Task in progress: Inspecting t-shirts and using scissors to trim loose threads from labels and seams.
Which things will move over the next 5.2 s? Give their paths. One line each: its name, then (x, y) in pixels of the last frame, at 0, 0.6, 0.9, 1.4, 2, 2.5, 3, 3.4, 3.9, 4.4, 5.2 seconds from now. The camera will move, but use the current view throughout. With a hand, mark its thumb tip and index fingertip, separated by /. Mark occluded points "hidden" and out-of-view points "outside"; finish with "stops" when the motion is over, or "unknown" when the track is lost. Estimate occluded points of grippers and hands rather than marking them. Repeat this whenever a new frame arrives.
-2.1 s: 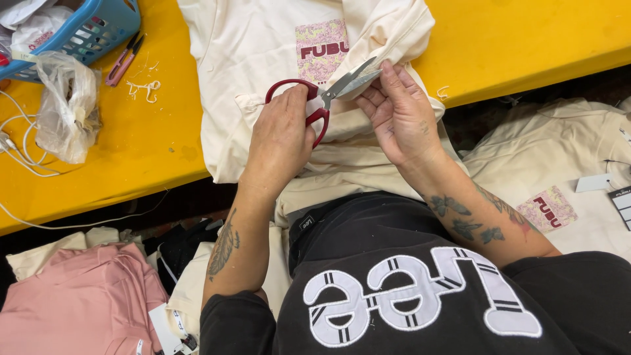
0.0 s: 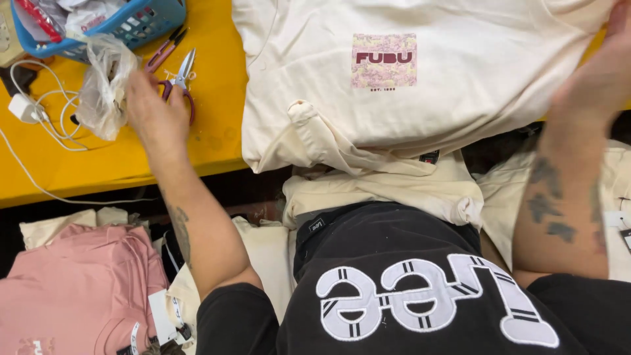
cream FUBU t-shirt: hidden (399, 85) (393, 92) (432, 94) (437, 93) (438, 92) (434, 95) (433, 91) (405, 112) (457, 89) (424, 86)
left hand: (184, 87)/(163, 82) (331, 65)/(333, 60) (349, 68)/(346, 62) (333, 46)/(326, 9) (331, 61)/(318, 21) (340, 70)/(323, 30) (284, 71)/(277, 60) (296, 82)/(292, 67) (324, 92)/(313, 71) (300, 68)/(293, 47) (287, 84)/(281, 74)

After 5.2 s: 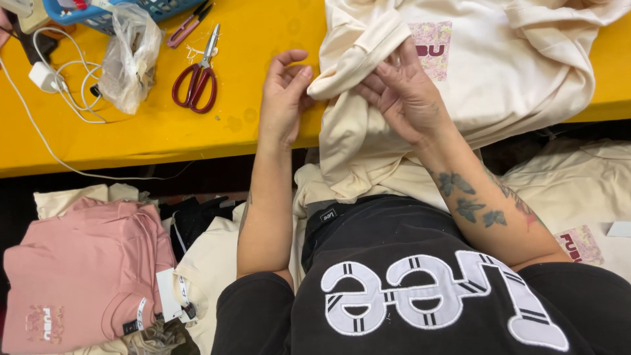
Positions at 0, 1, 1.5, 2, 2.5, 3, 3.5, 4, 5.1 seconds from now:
red-handled scissors: (202, 69) (236, 68) (307, 90) (314, 87) (315, 90) (317, 94) (307, 93) (309, 96) (316, 94)
left hand: (307, 69)/(302, 58) (235, 100)/(227, 94) (286, 123)/(291, 87) (297, 124)/(301, 88) (296, 126)/(300, 91) (299, 124)/(301, 100) (282, 123)/(289, 91) (289, 131)/(290, 97) (293, 126)/(298, 97)
right hand: (376, 66)/(385, 23) (365, 67)/(362, 50) (360, 74)/(369, 45) (359, 77)/(366, 46) (359, 77)/(366, 46) (358, 78)/(364, 52) (359, 76)/(359, 52) (362, 74)/(362, 55) (361, 77)/(362, 60)

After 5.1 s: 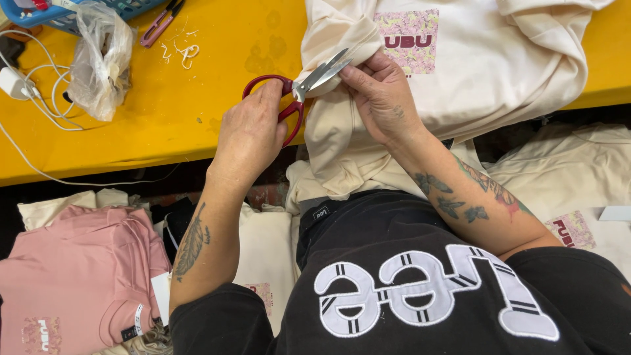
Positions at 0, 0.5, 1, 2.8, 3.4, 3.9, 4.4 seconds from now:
cream FUBU t-shirt: (436, 75) (435, 74) (434, 74) (395, 84) (376, 109) (367, 94) (356, 90)
red-handled scissors: (297, 91) (291, 89) (282, 87) (191, 75) stops
pink thread snips with black blades: (161, 24) (161, 24) (161, 24) (161, 24) (161, 24) (161, 24) (203, 45)
left hand: (276, 124)/(279, 94) (274, 123)/(275, 97) (263, 116)/(263, 89) (312, 4)/(316, 10) (265, 42)/outside (299, 25)/outside (160, 25)/(165, 24)
right hand: (344, 71)/(343, 53) (344, 67)/(341, 43) (346, 65)/(342, 37) outside (438, 71)/(426, 78) (383, 103)/(373, 102) (375, 81)/(371, 78)

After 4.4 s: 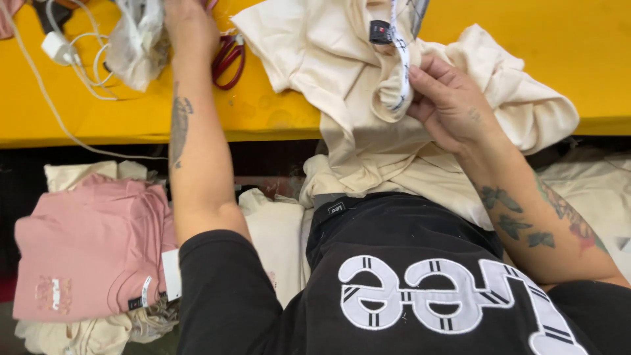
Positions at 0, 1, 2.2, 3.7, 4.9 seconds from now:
cream FUBU t-shirt: (389, 79) (407, 56) (416, 50) (414, 55) (408, 57)
pink thread snips with black blades: (243, 22) (340, 81) (383, 78) (380, 88) (354, 104)
left hand: (202, 0)/(207, 0) (365, 84)/(369, 82) (381, 92)/(383, 60) (379, 96)/(381, 72) (377, 92)/(379, 84)
right hand: (410, 72)/(406, 69) (386, 76)/(382, 69) (410, 67)/(402, 55) (408, 71)/(400, 60) (393, 79)/(387, 71)

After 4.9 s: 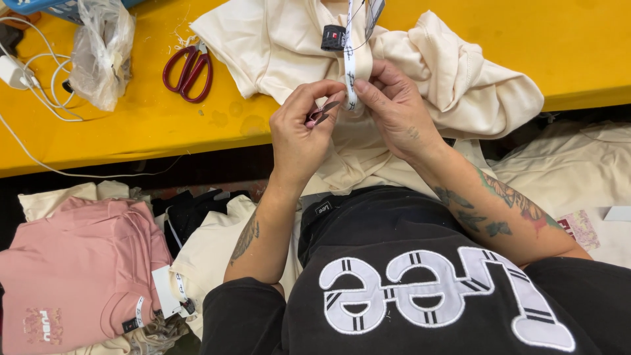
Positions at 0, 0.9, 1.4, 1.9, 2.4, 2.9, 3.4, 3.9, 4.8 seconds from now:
pink thread snips with black blades: (320, 112) (323, 105) (275, 86) (345, 84) (335, 77) (347, 83) (336, 111) (311, 98) (340, 83)
left hand: (341, 99)/(342, 90) (338, 90)/(339, 83) (318, 75)/(316, 74) (346, 97)/(344, 65) (336, 90)/(334, 63) (346, 93)/(345, 69) (336, 88)/(348, 73) (340, 88)/(341, 85) (347, 96)/(338, 53)
right hand: (357, 83)/(352, 74) (351, 72)/(347, 66) (360, 68)/(355, 60) (368, 67)/(360, 57) (368, 68)/(359, 60) (370, 69)/(360, 60) (361, 73)/(358, 66) (361, 74)/(355, 64) (370, 60)/(362, 50)

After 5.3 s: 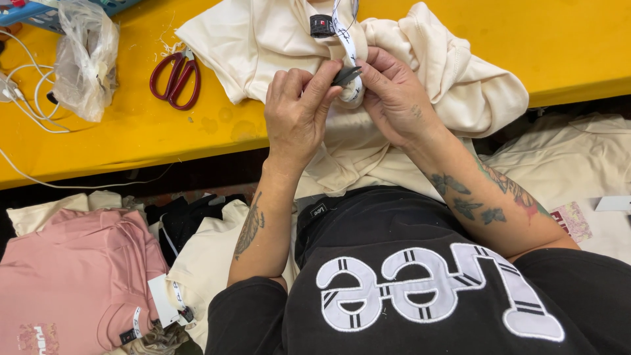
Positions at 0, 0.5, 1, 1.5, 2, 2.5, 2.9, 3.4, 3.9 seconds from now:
pink thread snips with black blades: (338, 79) (338, 79) (336, 76) (324, 83) (329, 116) (324, 115) (335, 118) (334, 80) (340, 79)
left hand: (337, 88)/(335, 61) (339, 91)/(336, 60) (335, 90)/(331, 58) (340, 101)/(324, 60) (331, 88)/(334, 82) (330, 89)/(333, 83) (325, 108)/(331, 100) (336, 95)/(328, 59) (337, 89)/(336, 66)
right hand: (360, 63)/(351, 58) (360, 67)/(351, 57) (360, 64)/(349, 57) (360, 64)/(350, 59) (347, 74)/(341, 68) (347, 73)/(342, 69) (346, 76)/(342, 74) (360, 65)/(350, 59) (362, 66)/(350, 60)

